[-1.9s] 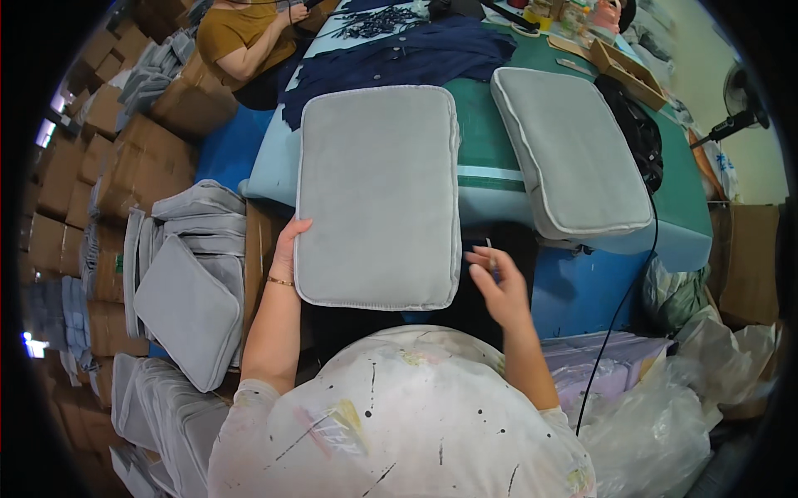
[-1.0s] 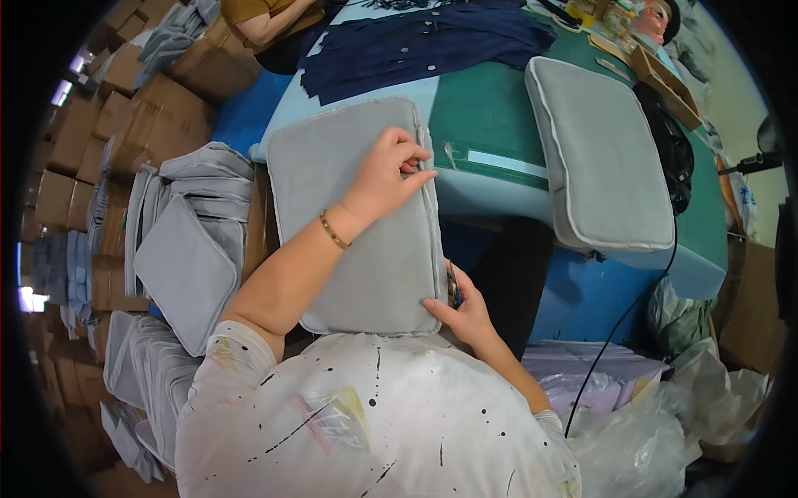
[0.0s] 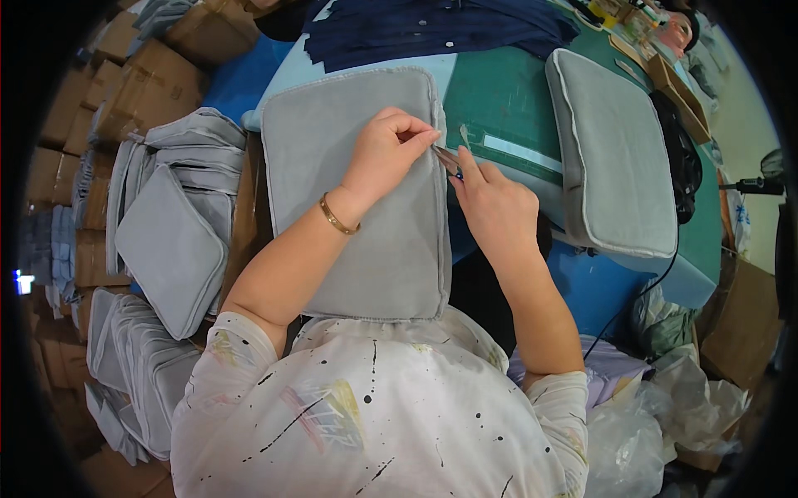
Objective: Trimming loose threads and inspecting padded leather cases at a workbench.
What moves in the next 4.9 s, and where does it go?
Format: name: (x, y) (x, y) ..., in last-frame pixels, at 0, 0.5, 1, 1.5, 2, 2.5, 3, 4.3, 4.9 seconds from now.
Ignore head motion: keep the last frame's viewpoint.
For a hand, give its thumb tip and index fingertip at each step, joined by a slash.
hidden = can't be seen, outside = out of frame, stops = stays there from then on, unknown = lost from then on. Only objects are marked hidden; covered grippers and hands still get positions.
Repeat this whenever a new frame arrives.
gray padded case: (357, 195) (364, 190) (371, 192) (371, 192) (373, 189) (364, 190) (361, 191) (422, 101) (414, 102)
blue-handled thread snips: (451, 164) (470, 183) (445, 173) (458, 188) (445, 174) (438, 174) (431, 162) (517, 163) (424, 205)
left hand: (434, 136)/(430, 137) (444, 134)/(441, 129) (452, 133)/(446, 132) (440, 106)/(437, 109) (430, 136)/(437, 118) (426, 132)/(433, 109) (427, 130)/(431, 99) (295, 172)/(288, 158) (377, 177)/(373, 173)
right hand: (457, 181)/(464, 154) (461, 191)/(473, 172) (440, 179)/(446, 170) (454, 193)/(449, 190) (444, 181)/(444, 175) (443, 184)/(438, 179) (431, 170)/(431, 167) (522, 171)/(526, 145) (423, 211)/(439, 184)

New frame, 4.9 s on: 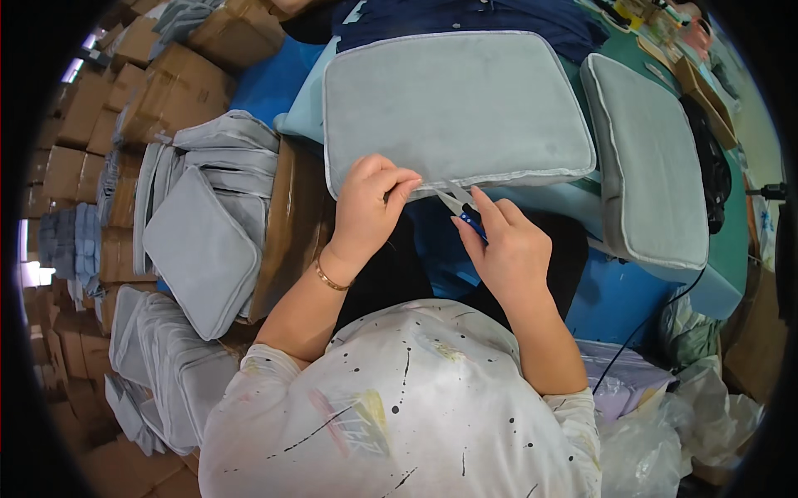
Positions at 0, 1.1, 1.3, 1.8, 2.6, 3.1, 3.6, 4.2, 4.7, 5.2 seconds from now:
gray padded case: (454, 108) (449, 112) (448, 112) (444, 112) (429, 111) (428, 108) (426, 111) (431, 111) stops
blue-handled thread snips: (465, 213) (477, 221) (460, 215) (450, 201) (448, 218) (390, 203) (382, 203) (405, 221) (389, 208) (406, 239)
left hand: (416, 184)/(413, 180) (415, 202)/(411, 193) (415, 199)/(414, 191) (419, 207)/(415, 201) (346, 194)/(346, 181) (339, 194)/(347, 183) (346, 199)/(343, 191) (370, 213)/(351, 202) (364, 210)/(356, 207) (377, 232)/(368, 226)
right hand: (463, 219)/(480, 192) (470, 233)/(486, 213) (457, 224)/(474, 208) (452, 207)/(475, 213) (442, 231)/(456, 210) (391, 213)/(406, 199) (386, 214)/(406, 209) (403, 228)/(418, 217) (387, 217)/(408, 209) (408, 244)/(426, 237)

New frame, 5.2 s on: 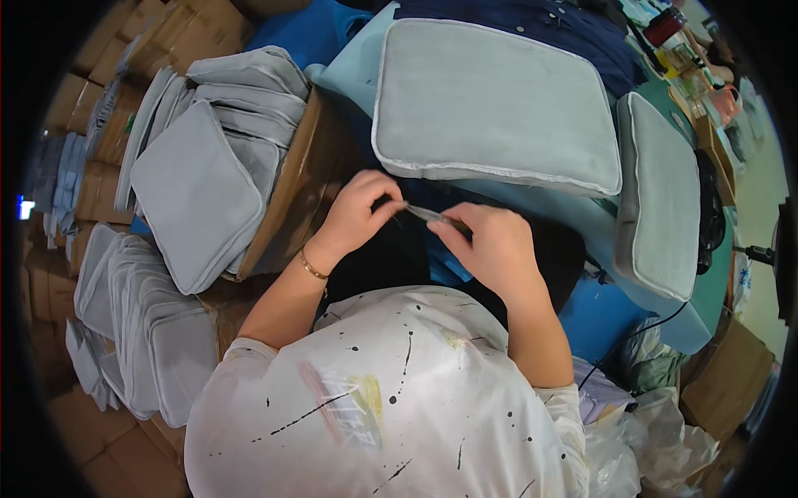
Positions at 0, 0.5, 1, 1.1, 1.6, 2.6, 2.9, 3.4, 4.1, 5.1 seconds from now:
gray padded case: (496, 102) (507, 106) (503, 104) (501, 103) (498, 100) (511, 98) (511, 98) (512, 99) (513, 99) (531, 110)
blue-handled thread snips: (436, 218) (479, 215) (483, 196) (481, 190) (494, 194) (491, 186) (493, 188) (480, 192) (475, 178) (563, 223)
left hand: (400, 206)/(393, 198) (421, 173)/(421, 163) (439, 196)/(423, 176) (447, 198)/(426, 176) (427, 166)/(416, 163) (425, 193)/(414, 174) (454, 182)/(441, 170) (446, 180)/(442, 173) (444, 179)/(446, 175) (526, 203)/(539, 182)
right hand: (439, 223)/(456, 220) (460, 228)/(479, 209) (470, 203)/(475, 193) (474, 199)/(471, 189) (477, 200)/(484, 184) (466, 194)/(468, 182) (472, 195)/(477, 183) (472, 200)/(484, 186) (476, 186)/(491, 193) (550, 221)/(555, 220)

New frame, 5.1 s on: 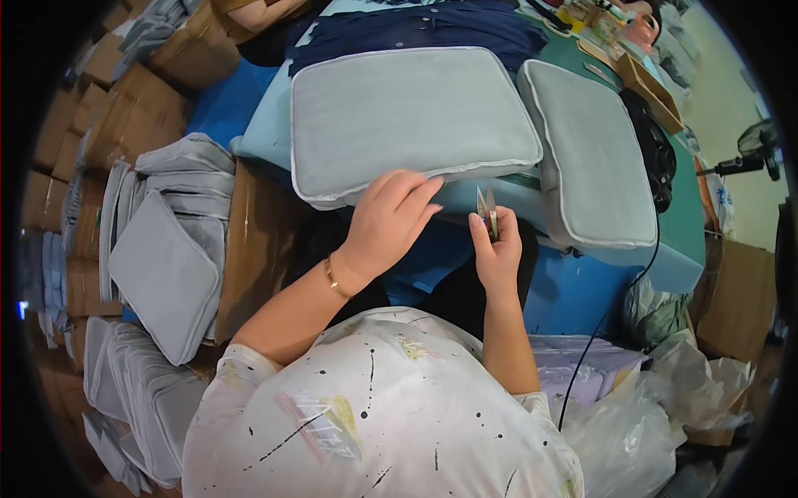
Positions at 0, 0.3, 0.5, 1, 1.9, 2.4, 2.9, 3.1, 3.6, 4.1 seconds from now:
blue-handled thread snips: (487, 214) (494, 204) (490, 196) (483, 189) (474, 180) (487, 199) (490, 203) (480, 196) (474, 190) (496, 222)
left hand: (433, 209)/(436, 186) (449, 174)/(451, 166) (448, 165)/(444, 161) (452, 160)/(446, 160) (453, 165)/(446, 165) (451, 200)/(448, 191) (448, 182)/(448, 176) (444, 183)/(446, 178) (444, 187)/(446, 182) (414, 254)/(414, 239)
right hand: (472, 217)/(479, 214) (478, 210)/(495, 197) (483, 203)/(498, 190) (479, 195)/(496, 202) (479, 195)/(495, 203) (483, 206)/(496, 208) (484, 207)/(495, 212) (476, 204)/(490, 206) (472, 199)/(488, 206) (484, 232)/(493, 230)

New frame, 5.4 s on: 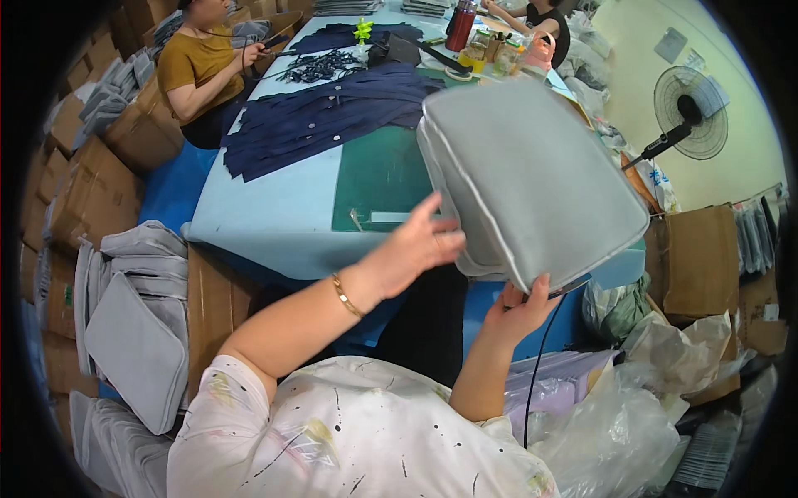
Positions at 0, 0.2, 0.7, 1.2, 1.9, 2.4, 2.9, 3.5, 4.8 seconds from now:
gray padded case: (534, 178) (536, 193) (339, 208) (339, 221) (320, 238) (298, 273) (306, 246) (306, 237) (497, 159)
blue-handled thread snips: (549, 294) (545, 297) (435, 284) (418, 305) (429, 296) (398, 237) (405, 280) (404, 281) hidden
left hand: (447, 231)/(436, 194) (455, 244)/(444, 219) (246, 200)/(292, 196) (277, 244)/(286, 229) (251, 270)/(265, 252) (230, 305)/(246, 288) (238, 280)/(251, 262) (295, 343)/(289, 316) (475, 222)/(445, 176)
right hand: (547, 276)/(546, 265) (545, 276)/(552, 269) (431, 286)/(426, 256) (418, 298)/(413, 283) (403, 297)/(412, 277) (381, 247)/(380, 236) (391, 292)/(385, 280) (380, 289)/(384, 272) (578, 213)/(590, 207)

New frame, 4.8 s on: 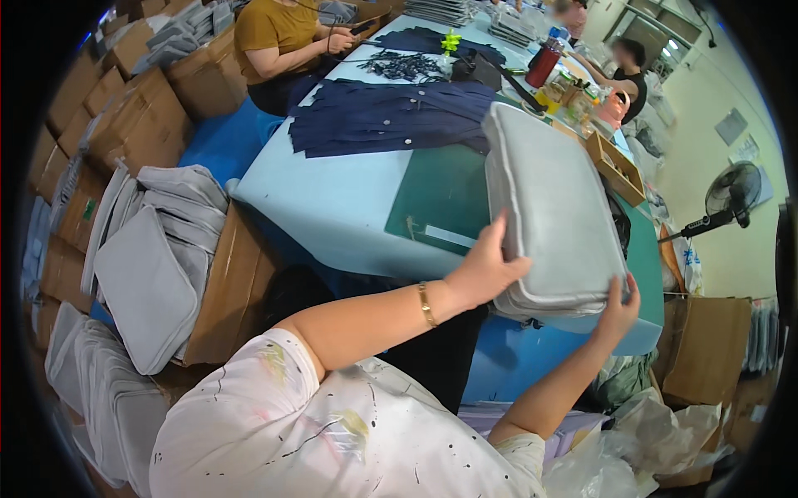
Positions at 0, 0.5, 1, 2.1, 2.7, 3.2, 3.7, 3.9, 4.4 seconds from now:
gray padded case: (556, 205) (556, 233) stops
blue-handled thread snips: hidden (628, 318) (525, 301) (422, 289) (434, 274) (415, 274) (450, 238) (452, 223) (443, 212)
gray padded case: (146, 288) (146, 288) (154, 280) (358, 204) (371, 205) (364, 203) stops
left hand: (523, 261)/(505, 209) (400, 236)/(378, 189) (125, 288)/(110, 303) (297, 176)/(291, 153) (386, 296)/(396, 253) (379, 280)/(387, 247) (427, 188)/(440, 177) (431, 190)/(430, 186) (433, 192)/(433, 189)
right hand: (615, 276)/(626, 273) (624, 308)/(634, 311) (503, 293)/(510, 276) (391, 294)/(407, 284) (404, 278)/(421, 262) (391, 274)/(401, 265) (442, 243)/(462, 225) (446, 231)/(464, 212) (450, 224)/(454, 211)

